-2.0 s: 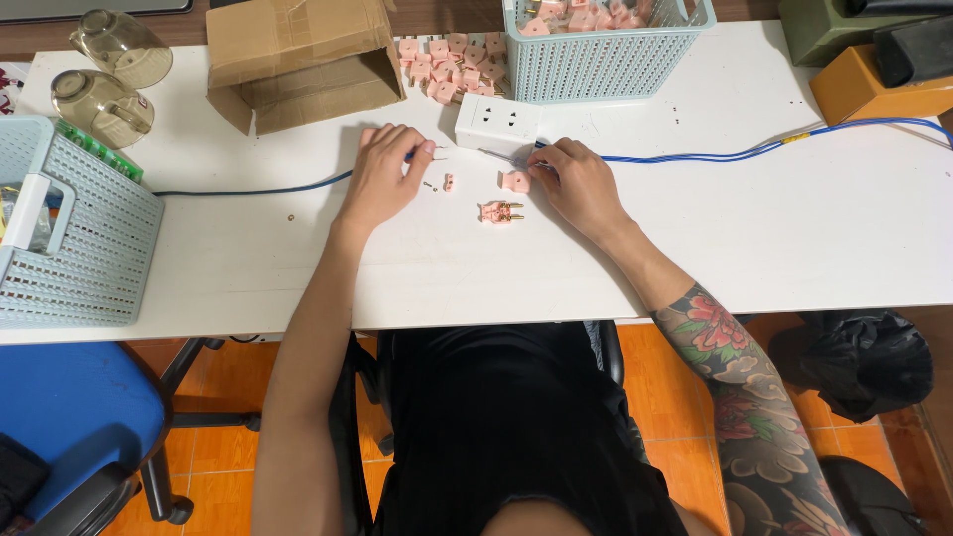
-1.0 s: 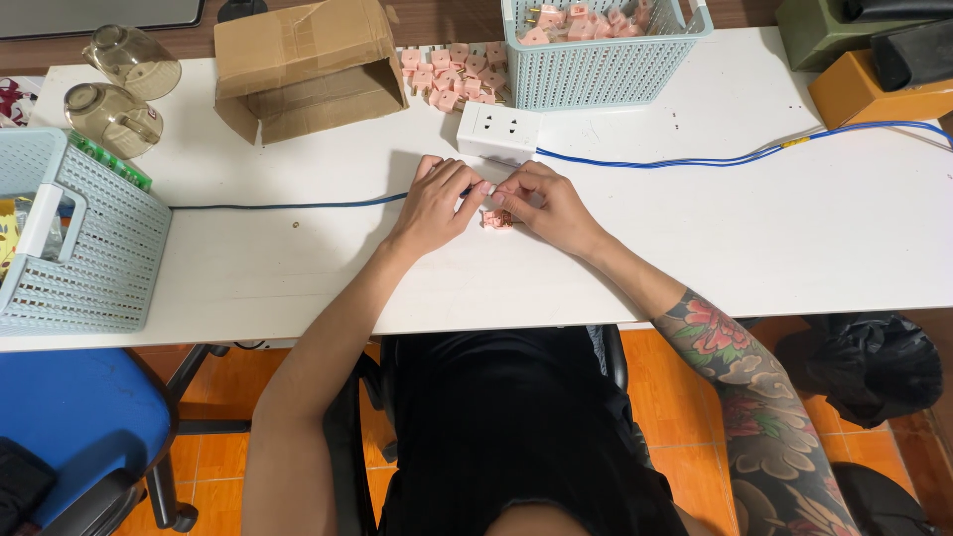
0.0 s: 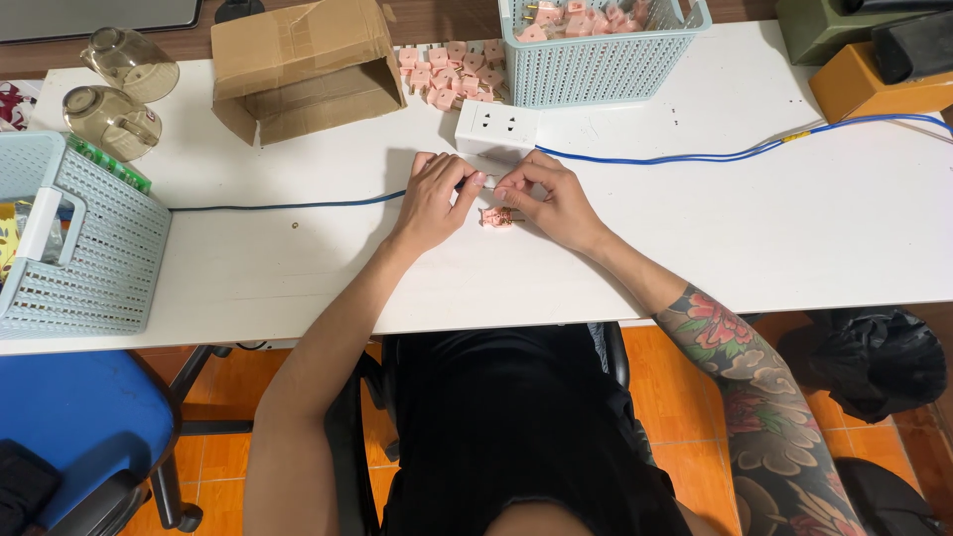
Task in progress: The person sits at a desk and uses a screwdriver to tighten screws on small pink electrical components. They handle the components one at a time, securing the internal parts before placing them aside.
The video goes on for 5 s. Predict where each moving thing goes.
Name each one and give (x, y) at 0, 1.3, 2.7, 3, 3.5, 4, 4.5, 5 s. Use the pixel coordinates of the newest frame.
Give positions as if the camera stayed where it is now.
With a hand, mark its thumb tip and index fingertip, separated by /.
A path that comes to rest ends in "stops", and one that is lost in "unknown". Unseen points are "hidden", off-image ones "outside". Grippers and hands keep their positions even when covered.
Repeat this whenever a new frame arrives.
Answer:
left hand: (484, 177)/(473, 187) (487, 184)/(472, 198) (490, 192)/(477, 198) (494, 222)/(472, 193) (496, 227)/(483, 201) stops
right hand: (499, 195)/(500, 190) (501, 188)/(499, 179) (504, 185)/(505, 180) (509, 193)/(516, 185) (508, 207)/(517, 197) (510, 212)/(518, 201) (512, 213)/(519, 204) (511, 202)/(517, 194)

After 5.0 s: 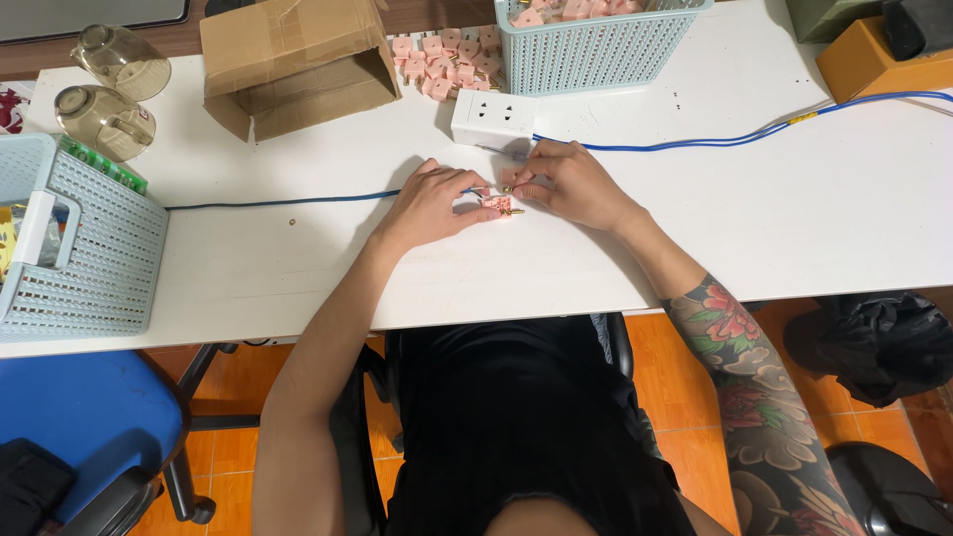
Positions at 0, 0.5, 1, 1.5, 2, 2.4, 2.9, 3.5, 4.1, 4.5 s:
left hand: (497, 217)/(486, 194) (488, 183)/(485, 177) (491, 190)/(487, 178) (491, 191)/(486, 177) (490, 193)/(487, 177) (490, 189)/(487, 178) (486, 183)/(487, 179) (484, 199)/(485, 181) (478, 172)/(465, 188) (480, 173)/(467, 189)
right hand: (510, 193)/(516, 185) (500, 187)/(501, 182) (500, 189)/(498, 183) (500, 185)/(498, 180) (501, 185)/(499, 179) (500, 185)/(497, 179) (500, 182)/(495, 174) (503, 178)/(504, 169) stops

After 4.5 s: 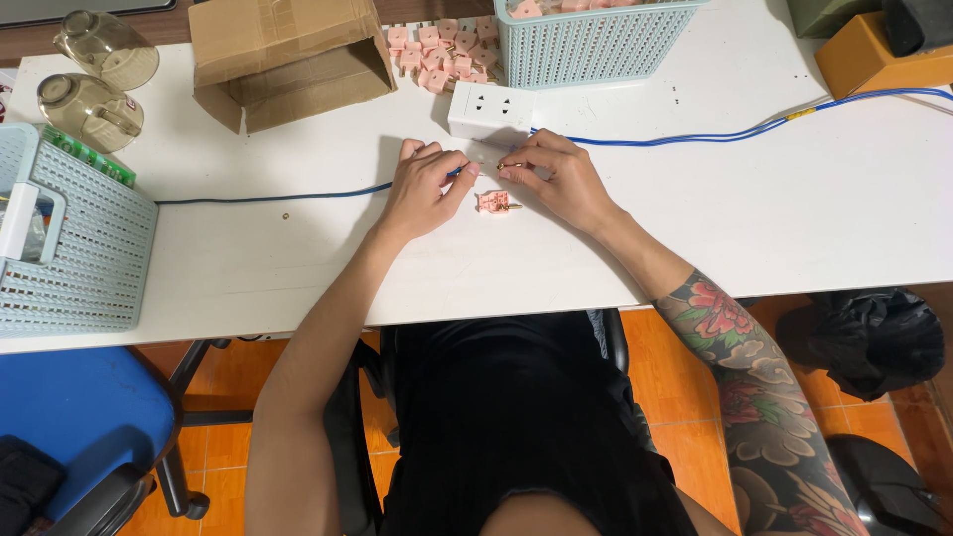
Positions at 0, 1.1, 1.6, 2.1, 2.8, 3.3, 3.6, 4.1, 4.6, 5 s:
brass plug pin: (505, 165) (501, 173) (497, 176) (497, 179) (498, 185) (500, 190) stops
left hand: (478, 168)/(464, 184) (478, 174)/(465, 198) (479, 179)/(466, 200) (487, 187)/(481, 189) (480, 201)/(492, 182) (491, 201)/(489, 193) (496, 208)/(494, 198) (490, 216)/(494, 195) stops
right hand: (502, 172)/(503, 164) (500, 176)/(501, 169) (497, 179)/(497, 173) (497, 184)/(497, 176) (502, 192)/(503, 184) stops

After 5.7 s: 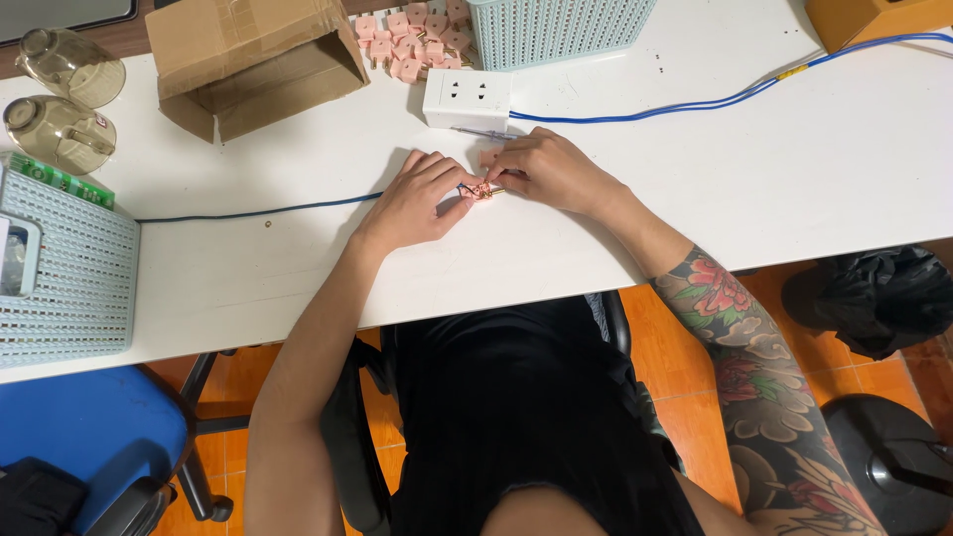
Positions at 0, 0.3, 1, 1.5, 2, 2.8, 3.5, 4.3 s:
dark blue cable with stripped end: (299, 207) (297, 207) (295, 207) (296, 209) (291, 209) (297, 199) (294, 185) (294, 197)
clear-handled tester screwdriver: (490, 134) (490, 134) (490, 134) (497, 139) (508, 117) (478, 107) (462, 57) (436, 68)
right hand: (492, 181)/(493, 180) (493, 181)/(494, 179) (513, 146)/(515, 129) (520, 146)/(523, 132) (508, 121)/(508, 101) (513, 125)/(500, 86) (501, 143)/(492, 106) (492, 143)/(477, 119)

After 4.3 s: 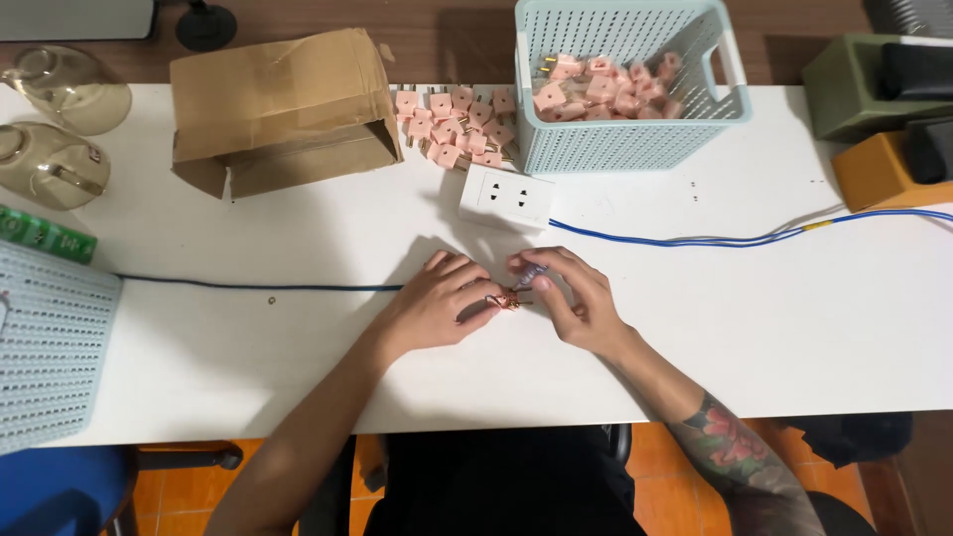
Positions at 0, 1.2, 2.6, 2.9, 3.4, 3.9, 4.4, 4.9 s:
clear-handled tester screwdriver: (524, 280) (518, 293) (528, 295) stops
right hand: (534, 279)/(522, 252) (518, 272)/(499, 248) (517, 278)/(519, 249) (519, 280)/(519, 251) (524, 286)/(506, 260) (516, 285)/(516, 258) (519, 285)/(512, 260) (511, 291)/(513, 264)

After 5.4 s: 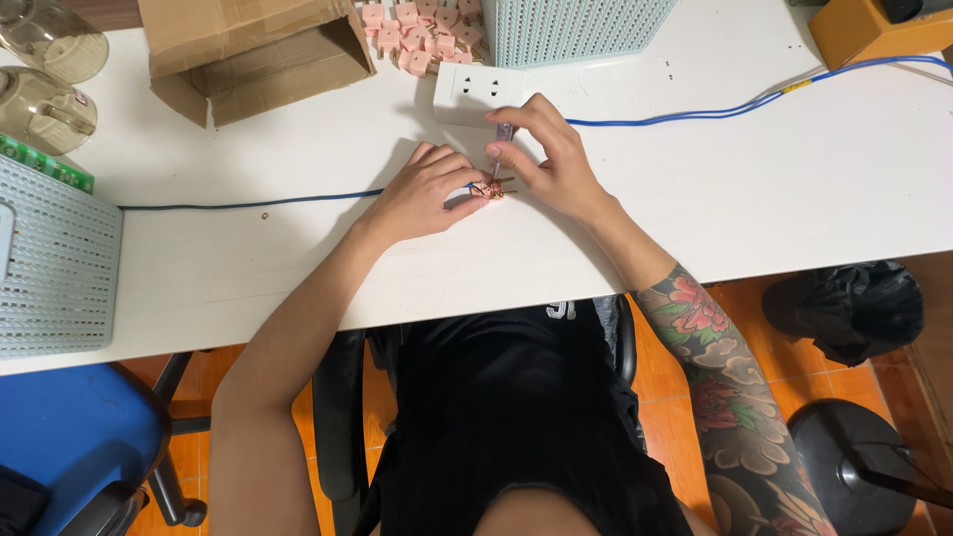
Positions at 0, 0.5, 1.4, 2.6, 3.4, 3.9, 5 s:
brass plug pin: (506, 192) (506, 192) (506, 192) (501, 191) (492, 173) stops
clear-handled tester screwdriver: (500, 147) (502, 147) (515, 116) (500, 132) stops
left hand: (486, 199)/(483, 190) (488, 205)/(482, 186) (484, 198)/(485, 185) (486, 199)/(487, 188) (484, 175)/(481, 173) (481, 170)/(482, 170) (482, 174)/(479, 184)
right hand: (492, 146)/(491, 120) (499, 139)/(485, 109) (532, 117)/(537, 110) (500, 194)/(506, 186) (492, 177)/(491, 169) stops

